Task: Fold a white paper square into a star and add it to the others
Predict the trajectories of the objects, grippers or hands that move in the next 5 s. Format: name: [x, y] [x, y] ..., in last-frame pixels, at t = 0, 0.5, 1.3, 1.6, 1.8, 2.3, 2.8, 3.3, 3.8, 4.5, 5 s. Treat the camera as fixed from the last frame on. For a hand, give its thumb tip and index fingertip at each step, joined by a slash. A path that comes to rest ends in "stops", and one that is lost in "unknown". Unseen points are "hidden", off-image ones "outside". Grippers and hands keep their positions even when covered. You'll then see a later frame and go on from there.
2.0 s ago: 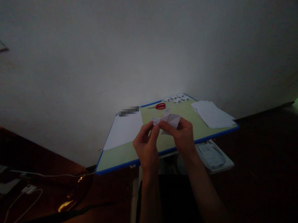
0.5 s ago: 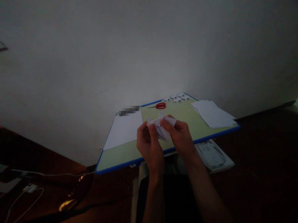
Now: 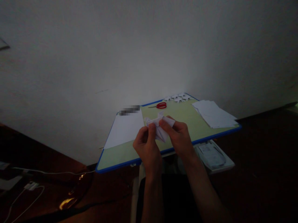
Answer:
folded white paper star: [159, 128] [160, 130] [164, 133] [168, 136] [168, 136] [170, 135] [169, 128] [169, 128] [169, 129] [169, 130] [166, 131]
left hand: [152, 123]/[155, 129] [153, 124]/[155, 134] [161, 128]/[159, 132] [162, 131]/[162, 136] [164, 131]/[165, 136] [161, 129]/[162, 133] [167, 128]/[165, 127] [170, 130]/[164, 131] [166, 131]/[163, 132] [167, 130]/[162, 130] [163, 128]/[160, 129]
right hand: [159, 122]/[158, 128] [158, 125]/[161, 130] [166, 128]/[167, 123] [163, 134]/[166, 130] [164, 131]/[168, 130] [165, 130]/[168, 129] [167, 122]/[169, 121] [165, 125]/[169, 122] [167, 124]/[169, 123] [168, 122]/[169, 123] [166, 123]/[167, 125]

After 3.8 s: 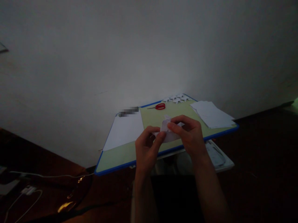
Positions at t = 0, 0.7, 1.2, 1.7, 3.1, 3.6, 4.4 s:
folded white paper star: [169, 131] [168, 131] [166, 132] [166, 135] [163, 137] [166, 130] [164, 131]
left hand: [166, 133]/[163, 133] [167, 132]/[162, 131] [163, 130]/[160, 130] [161, 130]/[161, 133] [158, 128]/[159, 130] [162, 129]/[160, 129] [167, 132]/[162, 131]
right hand: [167, 125]/[169, 125] [168, 123]/[169, 125] [166, 125]/[167, 126] [165, 128]/[167, 131] [163, 131]/[164, 131] [167, 121]/[167, 122] [164, 124]/[166, 126]

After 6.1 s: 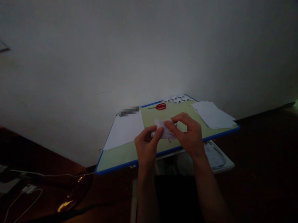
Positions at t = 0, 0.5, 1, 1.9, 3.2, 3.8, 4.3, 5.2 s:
folded white paper star: [164, 130] [165, 131] [156, 127] [160, 126] [155, 128] [160, 129] [157, 129] [154, 126]
left hand: [163, 128]/[160, 127] [166, 129]/[164, 130] [155, 126]/[152, 126] [157, 125]/[151, 128] [142, 127]/[143, 123] [151, 131]/[148, 123] [147, 128]/[144, 125] [144, 129]/[141, 117]
right hand: [167, 122]/[169, 126] [169, 122]/[171, 126] [161, 129]/[152, 120] [167, 121]/[164, 114] [160, 129]/[161, 129] [164, 128]/[166, 126] [166, 126]/[162, 124] [161, 133]/[157, 128]

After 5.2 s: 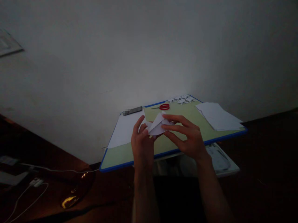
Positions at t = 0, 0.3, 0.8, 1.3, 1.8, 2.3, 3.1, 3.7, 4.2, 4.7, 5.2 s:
folded white paper star: [158, 126] [159, 136] [160, 136] [161, 136] [159, 135] [160, 136] [159, 139] [157, 139] [158, 139] [164, 124] [164, 122]
left hand: [148, 128]/[145, 117] [159, 131]/[159, 129] [161, 132]/[155, 130] [163, 133]/[157, 131] [159, 130]/[154, 128] [159, 132]/[154, 129] [160, 133]/[154, 133] [160, 134]/[153, 131] [161, 135]/[156, 132] [168, 135]/[156, 121] [159, 130]/[149, 124]
right hand: [165, 133]/[161, 128] [165, 142]/[161, 138] [164, 137]/[164, 134] [164, 135]/[168, 128] [168, 138]/[166, 136] [168, 138]/[165, 137] [163, 135]/[164, 131] [162, 135]/[161, 132] [163, 134]/[162, 132] [173, 121]/[179, 114] [173, 124]/[181, 110]

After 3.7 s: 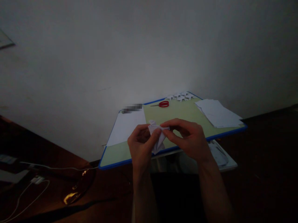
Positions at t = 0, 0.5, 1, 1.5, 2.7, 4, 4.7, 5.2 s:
folded white paper star: [158, 136] [158, 136] [165, 120] [165, 117] [165, 118] [165, 119] [163, 119] [161, 119]
left hand: [161, 130]/[154, 128] [162, 131]/[156, 128] [169, 131]/[156, 116] [159, 126]/[148, 120] [157, 128]/[146, 121] [152, 124]/[148, 122] [153, 123]/[148, 121] [149, 122]/[147, 122]
right hand: [163, 132]/[161, 128] [164, 130]/[163, 128] [174, 117]/[181, 108] [174, 119]/[184, 104] [175, 120]/[186, 108] [174, 121]/[181, 107] [171, 123]/[179, 105] [168, 123]/[178, 104]

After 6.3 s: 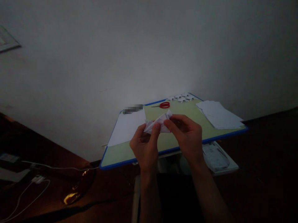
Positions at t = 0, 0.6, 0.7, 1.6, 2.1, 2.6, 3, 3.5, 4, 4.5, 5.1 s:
folded white paper star: [159, 123] [161, 120] [160, 122] [165, 120] [166, 120] [168, 119] [168, 120] [161, 126] [163, 126] [165, 127] [169, 137]
left hand: [159, 123]/[155, 124] [162, 123]/[158, 123] [158, 124]/[156, 124] [164, 128]/[159, 121] [165, 126]/[160, 122] [165, 129]/[159, 125] [162, 127]/[159, 126] [160, 127]/[159, 132] [162, 125]/[162, 130] [162, 125]/[160, 129] [167, 130]/[163, 128]
right hand: [164, 121]/[167, 118] [168, 119]/[171, 121] [165, 125]/[169, 127] [164, 130]/[168, 126] [165, 128]/[168, 125] [164, 127]/[167, 130] [164, 126]/[168, 132] [160, 134]/[165, 139] [163, 123]/[169, 137] [166, 122]/[167, 119] [168, 128]/[168, 129]

